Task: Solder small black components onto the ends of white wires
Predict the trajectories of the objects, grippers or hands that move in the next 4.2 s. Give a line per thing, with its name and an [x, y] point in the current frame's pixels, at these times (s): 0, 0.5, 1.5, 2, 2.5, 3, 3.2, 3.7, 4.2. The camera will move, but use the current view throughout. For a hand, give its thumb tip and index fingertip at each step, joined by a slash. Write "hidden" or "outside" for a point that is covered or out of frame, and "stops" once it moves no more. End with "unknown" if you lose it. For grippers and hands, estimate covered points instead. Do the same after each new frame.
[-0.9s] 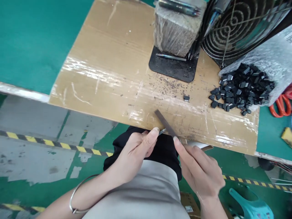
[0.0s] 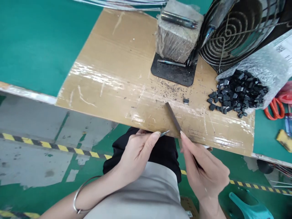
flat metal file: [177, 123] [172, 141] [179, 125] [267, 133] outside outside outside outside outside
metal soldering iron tip: [164, 133] [163, 137] [164, 137] outside outside [180, 9] [181, 14] stops
pink cloth: [286, 94] [286, 94] [286, 94] [286, 94] [286, 94] [286, 94] [286, 94] outside [124, 139]
left hand: [156, 132]/[145, 154] [161, 137]/[152, 155] [158, 142]/[152, 161] outside outside/[181, 5] [192, 4]/[175, 8] [185, 6]/[173, 9] outside outside
right hand: [186, 146]/[183, 134] [193, 162]/[184, 153] [195, 152]/[187, 139] unknown

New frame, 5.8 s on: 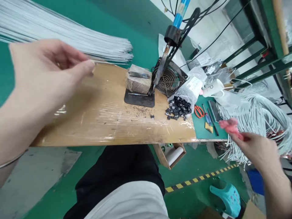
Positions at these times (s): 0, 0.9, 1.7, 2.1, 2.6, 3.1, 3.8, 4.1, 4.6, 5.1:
pink cloth: [231, 128] [219, 109] hidden hidden hidden hidden hidden hidden hidden hidden
thin solder wire: [101, 62] [174, 133] [160, 95] [155, 91] [155, 89] [158, 87] stops
left hand: [90, 64]/[88, 63] [169, 132]/[162, 143] [127, 107]/[127, 117] [124, 112]/[122, 121] [128, 112]/[124, 123] [131, 113]/[128, 123] [133, 112]/[131, 122] [134, 113]/[131, 123] stops
right hand: [226, 135]/[235, 143] [181, 115]/[174, 141] [165, 91]/[162, 97] [155, 89]/[157, 94] [157, 86]/[155, 93] [160, 84]/[156, 92] stops

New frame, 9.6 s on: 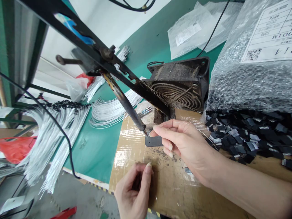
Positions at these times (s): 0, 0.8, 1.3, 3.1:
left hand: [149, 164]/[149, 179] [149, 165]/[150, 178] [149, 165]/[149, 178] [144, 174]/[143, 185]

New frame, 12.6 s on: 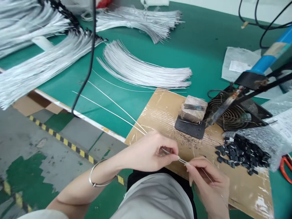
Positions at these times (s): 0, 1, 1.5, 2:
thin solder wire: [204, 173] [216, 176] [213, 171] [213, 170]
pair of white wires: [130, 120] [136, 124] [142, 126] [142, 126]
left hand: [176, 157]/[173, 163] [187, 150]/[185, 157] stops
right hand: [187, 165]/[187, 171] [201, 154]/[193, 155] [195, 155]/[192, 152] [196, 154]/[191, 154]

